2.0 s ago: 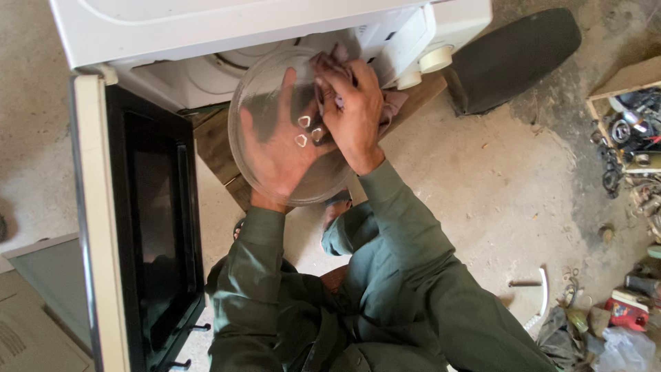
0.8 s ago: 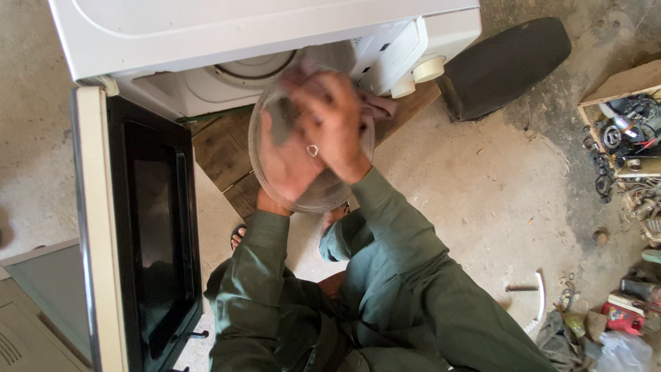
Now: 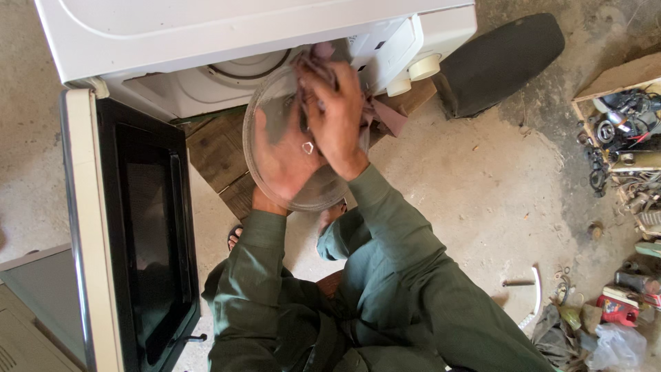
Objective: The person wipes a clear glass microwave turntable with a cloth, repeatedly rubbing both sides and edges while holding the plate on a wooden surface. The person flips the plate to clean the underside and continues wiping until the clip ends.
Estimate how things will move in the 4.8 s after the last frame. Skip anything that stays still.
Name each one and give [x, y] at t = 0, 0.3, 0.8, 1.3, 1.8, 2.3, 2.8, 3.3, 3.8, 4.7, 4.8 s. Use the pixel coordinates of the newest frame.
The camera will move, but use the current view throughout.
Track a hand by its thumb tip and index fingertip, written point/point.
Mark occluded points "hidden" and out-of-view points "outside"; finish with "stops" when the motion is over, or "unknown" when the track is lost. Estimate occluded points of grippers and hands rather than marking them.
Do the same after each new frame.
clear glass turntable plate: [306, 137] [300, 133] [285, 127] [292, 131] [296, 130] [281, 123] [274, 121] [272, 125] [275, 121] [267, 118] [262, 119]
mauve cloth: [341, 88] [288, 120] [295, 124] [302, 111] [306, 101] [310, 134] [306, 144] [321, 137] [323, 137] [311, 141] [322, 136]
left hand: [256, 112]/[306, 92] [276, 121]/[300, 93] [230, 110]/[272, 79] [231, 114]/[262, 79] [232, 110]/[278, 79] [216, 118]/[259, 72] [209, 116]/[252, 81] [199, 115]/[248, 70] [206, 116]/[251, 72] [195, 117]/[240, 69] [187, 120]/[235, 68]
right hand: [303, 85]/[299, 65] [249, 158]/[233, 147] [266, 152]/[247, 139] [269, 123]/[253, 116] [274, 108]/[262, 99] [268, 170]/[265, 166] [272, 184]/[276, 183] [282, 189]/[288, 188] [298, 181]/[296, 179] [285, 193]/[284, 190] [290, 185]/[295, 184]

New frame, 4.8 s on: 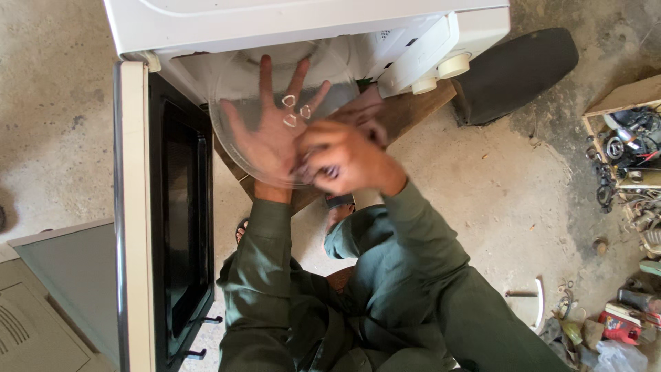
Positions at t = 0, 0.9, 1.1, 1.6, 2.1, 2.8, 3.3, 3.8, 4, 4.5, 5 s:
clear glass turntable plate: [287, 111] [275, 109] [275, 110] [276, 110] [274, 110] [272, 108] [302, 114] [306, 122] [305, 118] [296, 105] [302, 101]
mauve cloth: [346, 129] [351, 120] [343, 126] [343, 124] [343, 107] [336, 135] [371, 109] [359, 112] [357, 113] [347, 124] [358, 112]
left hand: [216, 106]/[265, 59] [206, 107]/[256, 58] [206, 106]/[256, 57] [207, 105]/[257, 56] [209, 111]/[254, 58] [215, 113]/[256, 60] [218, 95]/[293, 64] [254, 112]/[266, 99] [252, 110]/[261, 99] [244, 107]/[248, 97] [260, 108]/[268, 97]
right hand: [311, 176]/[316, 175] [313, 158]/[322, 159] [314, 171]/[320, 171] [315, 157]/[321, 157] [340, 93]/[355, 62] [348, 101]/[344, 94] [362, 79]/[357, 70] [361, 81]/[356, 71] [363, 83]/[358, 71] [359, 102]/[360, 86] [365, 86]/[363, 77]

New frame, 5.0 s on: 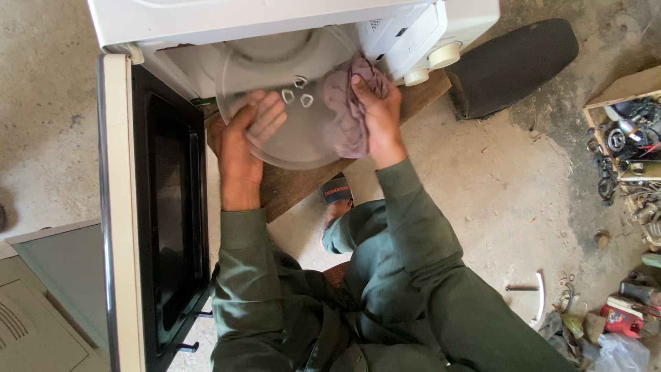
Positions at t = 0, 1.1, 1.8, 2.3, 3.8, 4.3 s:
mauve cloth: [351, 105] [339, 116] [353, 101] [344, 105] [337, 116] [356, 119]
left hand: [252, 102]/[260, 91] [243, 101]/[250, 95] [249, 97]/[259, 94] [239, 96]/[248, 91] [237, 98]/[243, 91] [246, 100]/[237, 96]
right hand: [357, 79]/[356, 69] [353, 95]/[354, 79] [357, 75]/[353, 60] [357, 82]/[356, 65] [349, 90]/[347, 77] [355, 100]/[358, 84]

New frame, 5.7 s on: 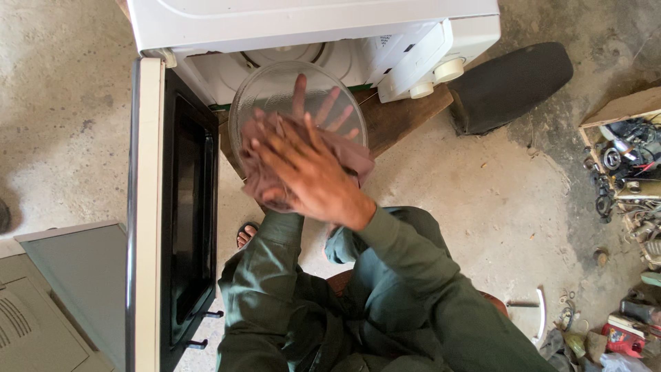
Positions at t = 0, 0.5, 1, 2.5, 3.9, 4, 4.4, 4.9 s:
clear glass turntable plate: [299, 135] [305, 132] [306, 130] [308, 135] [284, 125] [282, 125] [284, 123] [288, 121]
mauve cloth: [302, 160] [309, 97] [314, 82] [293, 80] [339, 161] [330, 176] [338, 171] [322, 180]
left hand: [250, 143]/[281, 93] [265, 123]/[305, 95] [274, 102]/[321, 82] [273, 108]/[316, 89] [229, 103]/[282, 63] [228, 103]/[279, 62] [231, 101]/[280, 60] [238, 102]/[280, 62]
right hand: [262, 190]/[259, 138] [253, 122]/[244, 89] [277, 98]/[274, 84] [258, 115]/[248, 101] [327, 173]/[327, 166] [319, 189]/[314, 184] [340, 182]/[327, 172] [306, 200]/[306, 191]

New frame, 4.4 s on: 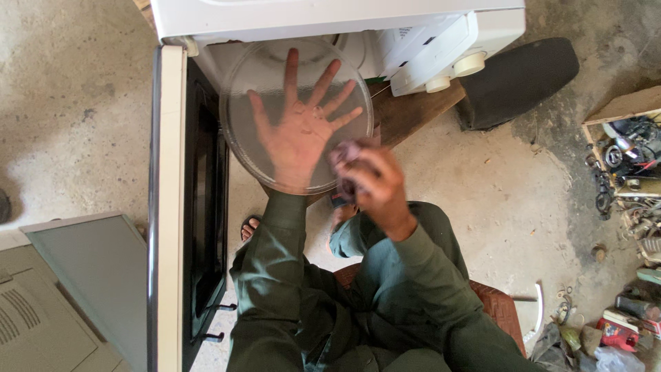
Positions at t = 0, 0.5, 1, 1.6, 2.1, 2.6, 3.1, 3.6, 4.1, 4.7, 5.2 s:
clear glass turntable plate: [296, 116] [300, 114] [301, 114] [303, 112] [309, 116] [318, 120] [318, 121] [319, 120] [316, 120] [314, 119] [304, 118]
mauve cloth: [351, 165] [336, 175] [326, 170] [309, 167] [299, 147] [290, 102] [325, 93] [347, 92] [352, 82] [364, 96] [376, 134]
left hand: [244, 92]/[294, 51] [251, 93]/[294, 53] [253, 92]/[295, 51] [256, 92]/[293, 54] [262, 106]/[304, 59] [292, 99]/[326, 68] [272, 97]/[300, 67] [272, 97]/[303, 67] [267, 95]/[312, 67] [258, 95]/[302, 56] [245, 98]/[291, 51]
right hand: [353, 177]/[341, 166] [319, 194]/[320, 185] [292, 192]/[287, 181] [275, 187]/[262, 173] [262, 151]/[242, 130] [260, 87]/[258, 72] [276, 65]/[275, 53] [301, 62]/[292, 45] [310, 68]/[300, 50] [343, 66]/[343, 36] [373, 94]/[377, 88]

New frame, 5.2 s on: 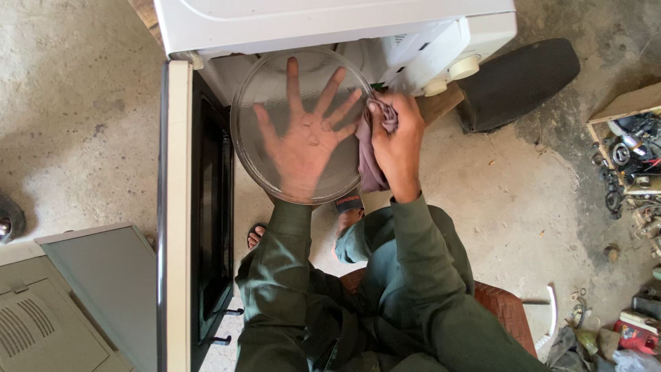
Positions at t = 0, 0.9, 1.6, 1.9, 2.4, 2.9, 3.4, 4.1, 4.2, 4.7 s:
clear glass turntable plate: [306, 126] [301, 126] [304, 123] [302, 123] [295, 122] [321, 133] [315, 127] [314, 128] stops
mauve cloth: [376, 139] [374, 123] [372, 163] [369, 162] [354, 185] [351, 104] [311, 119] [356, 122] [354, 136] [321, 110]
left hand: [248, 109]/[291, 63] [246, 109]/[290, 65] [252, 104]/[299, 62] [248, 110]/[290, 64] [242, 109]/[282, 63] [273, 114]/[318, 89] [289, 124]/[340, 105] [265, 104]/[311, 67] [258, 107]/[305, 67] [254, 115]/[293, 74]
right hand: [372, 101]/[375, 95] [370, 86]/[370, 80] [376, 128]/[377, 125] [380, 134]/[381, 131] [346, 175]/[350, 168] [301, 102]/[304, 84] [259, 195]/[236, 166] [334, 134]/[344, 99] [326, 156]/[339, 118] [258, 145]/[255, 97]

